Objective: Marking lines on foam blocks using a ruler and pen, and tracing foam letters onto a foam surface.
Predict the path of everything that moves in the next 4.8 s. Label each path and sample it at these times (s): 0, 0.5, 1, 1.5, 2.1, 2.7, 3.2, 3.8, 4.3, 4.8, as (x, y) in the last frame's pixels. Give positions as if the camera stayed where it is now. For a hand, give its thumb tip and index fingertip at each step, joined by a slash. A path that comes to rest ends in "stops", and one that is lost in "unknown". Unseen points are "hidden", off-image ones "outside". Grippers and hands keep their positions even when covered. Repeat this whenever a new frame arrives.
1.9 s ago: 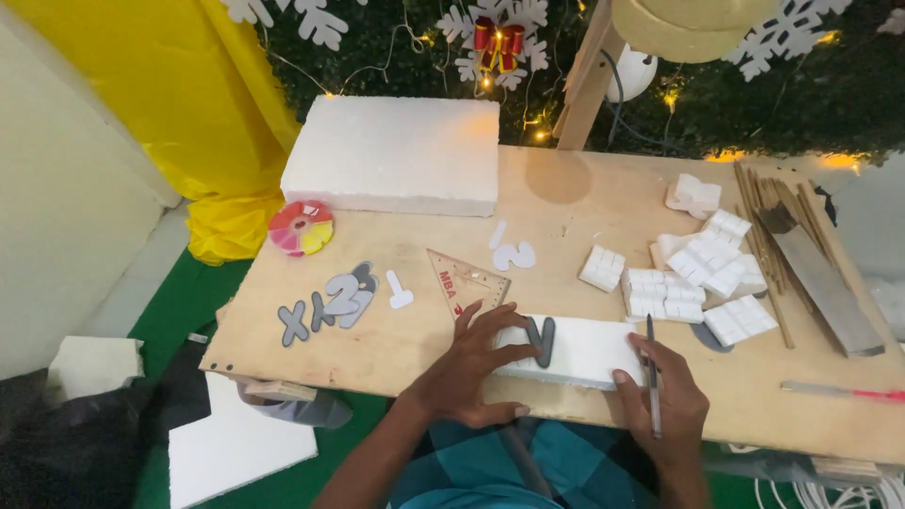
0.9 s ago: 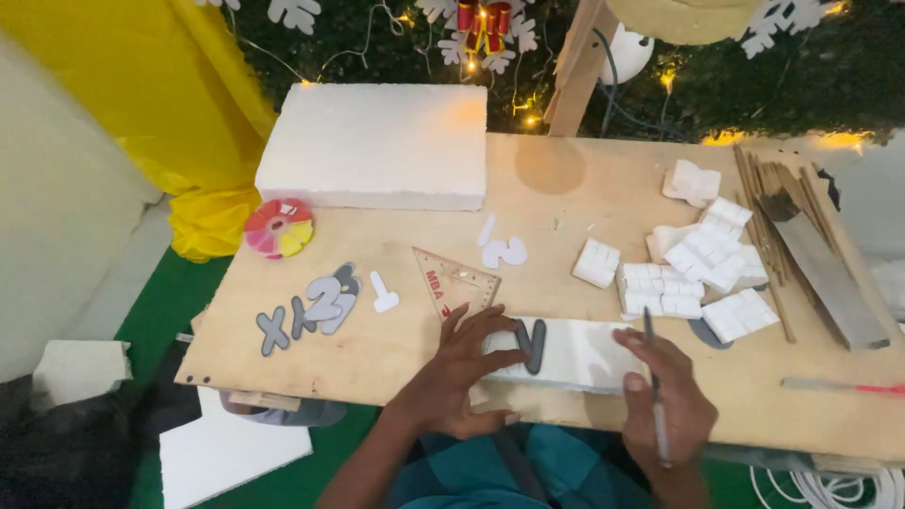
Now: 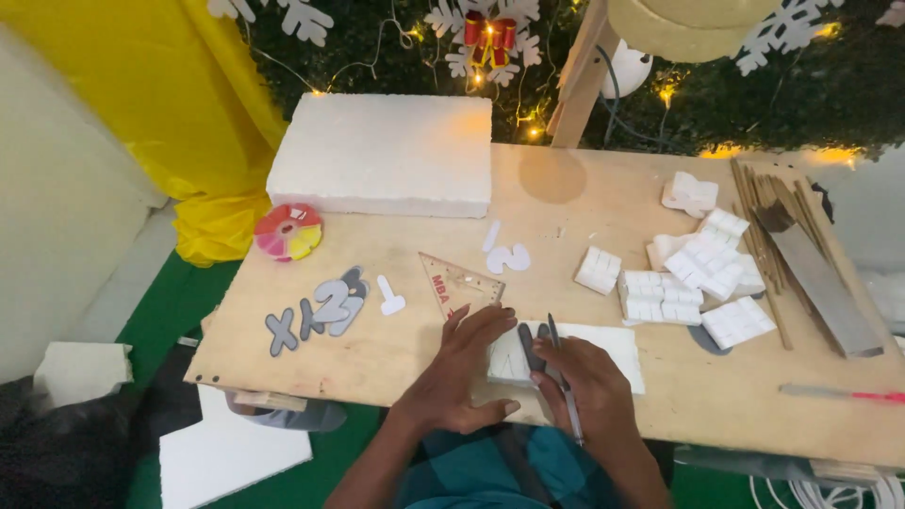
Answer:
left hand: (513, 405)/(514, 323) (516, 393)/(519, 336) (516, 393)/(524, 340) (515, 392)/(521, 338) (512, 393)/(514, 331) (512, 393)/(522, 342) stops

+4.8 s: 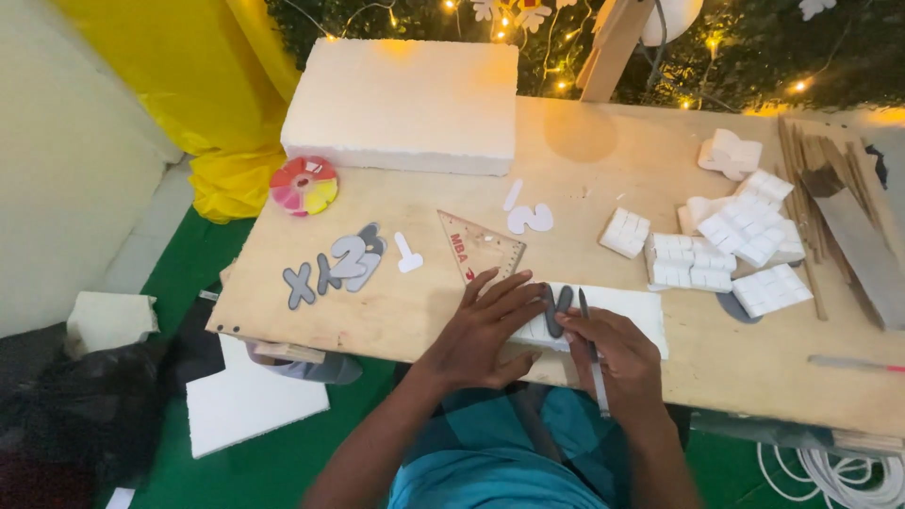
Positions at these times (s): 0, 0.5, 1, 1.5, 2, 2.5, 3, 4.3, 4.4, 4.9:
ballpoint pen with black grip: (593, 352) (593, 352) (643, 344) (621, 362) (618, 361) (626, 360) (632, 355) (628, 332) (636, 329) (635, 326)
left hand: (538, 355)/(549, 304) (538, 368)/(560, 318) (537, 368)/(551, 325) stops
right hand: (564, 339)/(565, 318) (569, 334)/(565, 316) (609, 337)/(594, 318) (586, 351)/(582, 339) (580, 350)/(580, 338) (591, 347)/(589, 337) (597, 341)/(591, 336) (595, 329)/(595, 329) (602, 326)/(600, 327) (607, 310)/(605, 303)

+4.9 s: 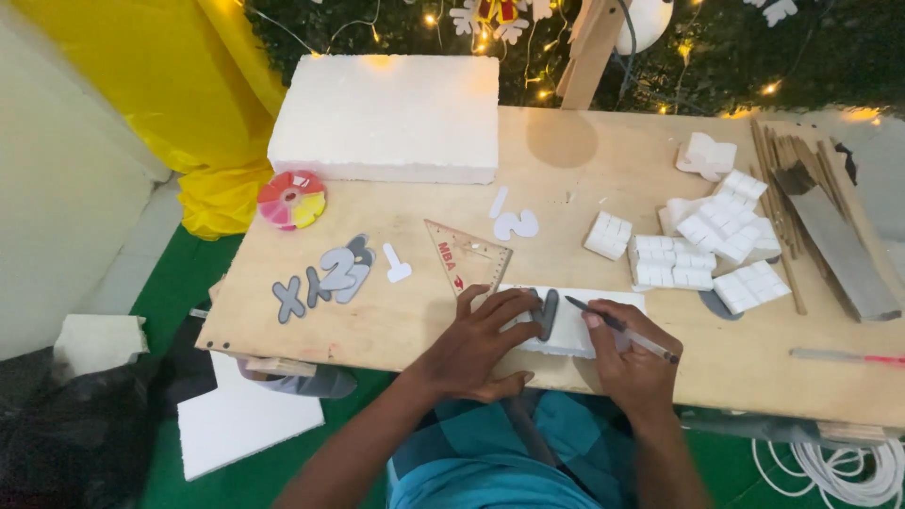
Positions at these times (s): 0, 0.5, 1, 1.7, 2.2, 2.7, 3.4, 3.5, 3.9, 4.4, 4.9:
ballpoint pen with black grip: (622, 328) (614, 332) (603, 332) (594, 355) (593, 391) (651, 334) (615, 298) (614, 298) (620, 302) (614, 302) (612, 307)
right hand: (594, 314)/(592, 307) (587, 319)/(589, 305) (578, 322)/(581, 306) (568, 341)/(576, 324) (562, 377)/(566, 362) (613, 318)/(611, 312) (590, 284)/(580, 287) (588, 286)/(577, 287) (593, 286)/(584, 290) (588, 288)/(579, 288) (582, 299)/(575, 301)

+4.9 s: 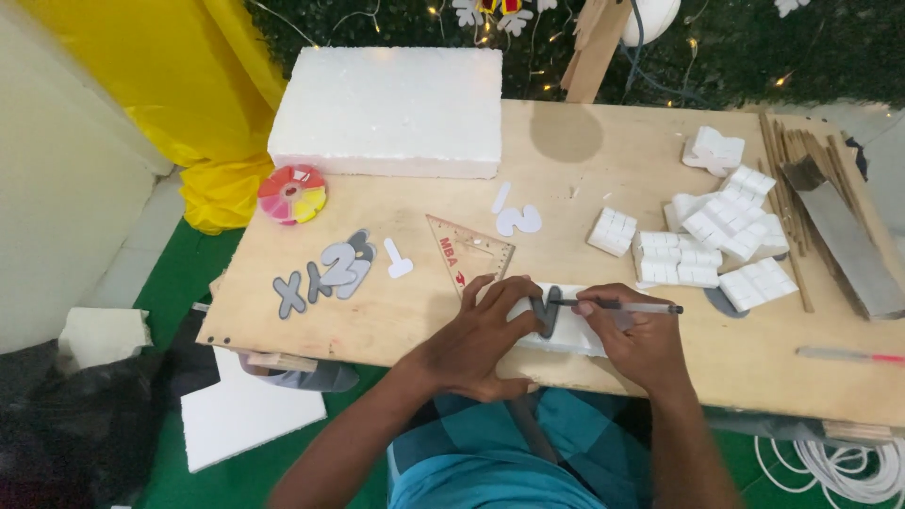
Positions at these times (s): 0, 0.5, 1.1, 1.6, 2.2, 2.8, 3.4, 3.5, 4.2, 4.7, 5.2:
ballpoint pen with black grip: (617, 305) (611, 300) (632, 266) (584, 248) (578, 251) (591, 239) (607, 246) (608, 251) (626, 281) (618, 288) (619, 290)
right hand: (586, 297)/(579, 299) (581, 294)/(574, 294) (604, 267)/(597, 277) (571, 249)/(568, 273) (566, 254)/(567, 274) (576, 244)/(578, 270) (587, 250)/(587, 275) (590, 254)/(589, 278) (602, 277)/(589, 275) (596, 279)/(585, 278) (597, 280)/(586, 282)

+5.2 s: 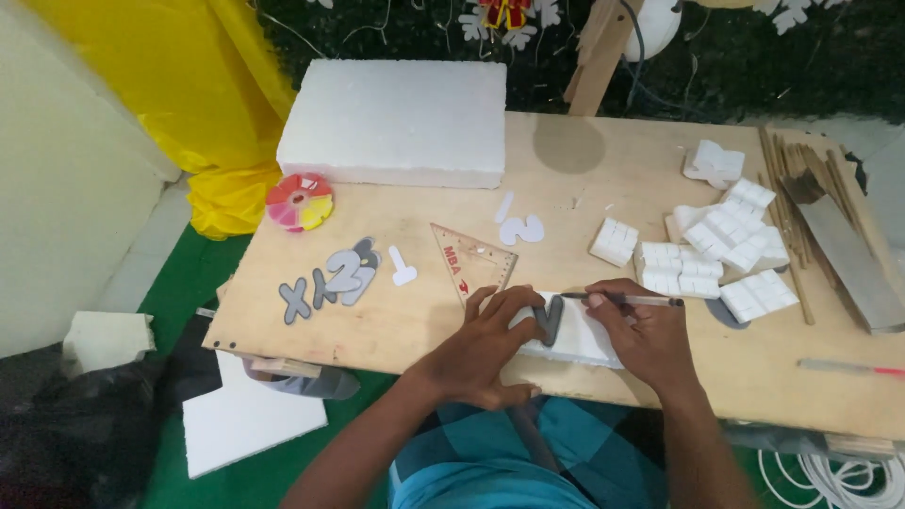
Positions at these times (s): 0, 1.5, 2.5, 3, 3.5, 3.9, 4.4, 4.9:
ballpoint pen with black grip: (622, 298) (602, 306) (608, 323) (609, 308) (601, 299) (606, 301) (593, 305) (596, 306)
right hand: (601, 288)/(590, 291) (580, 301)/(570, 299) (581, 312)/(572, 316) (587, 300)/(576, 301) (574, 295)/(565, 292) (581, 296)/(571, 293) (569, 301)/(562, 296) (568, 302)/(561, 298)

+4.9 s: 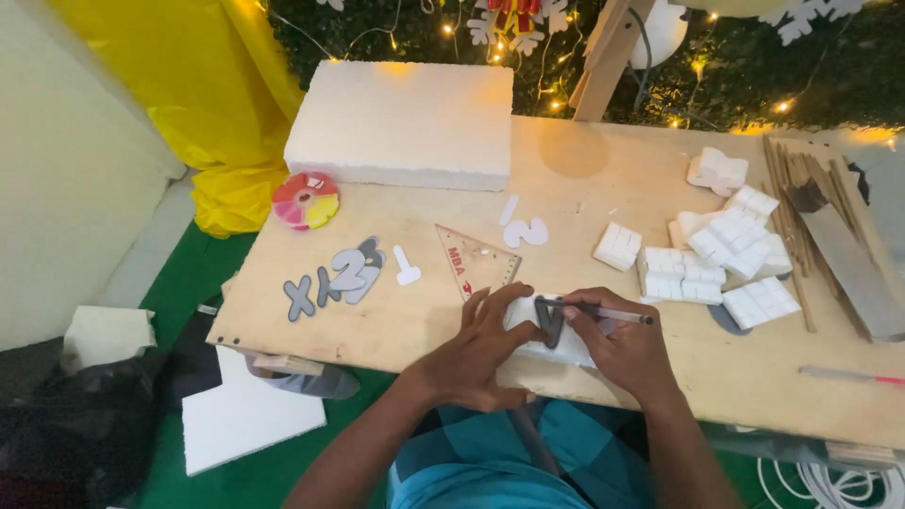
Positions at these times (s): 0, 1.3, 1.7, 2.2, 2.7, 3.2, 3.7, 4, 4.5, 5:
ballpoint pen with black grip: (597, 310) (616, 307) (645, 333) (613, 368) (606, 368) (601, 366) (605, 368) (613, 372) (619, 372) (679, 349)
right hand: (569, 305)/(562, 301) (594, 299)/(586, 298) (615, 320)/(607, 323) (587, 362)/(575, 341) (577, 364)/(572, 339) (570, 363)/(567, 338) (574, 364)/(570, 342) (582, 364)/(575, 348) (594, 363)/(581, 350) (647, 333)/(641, 312)

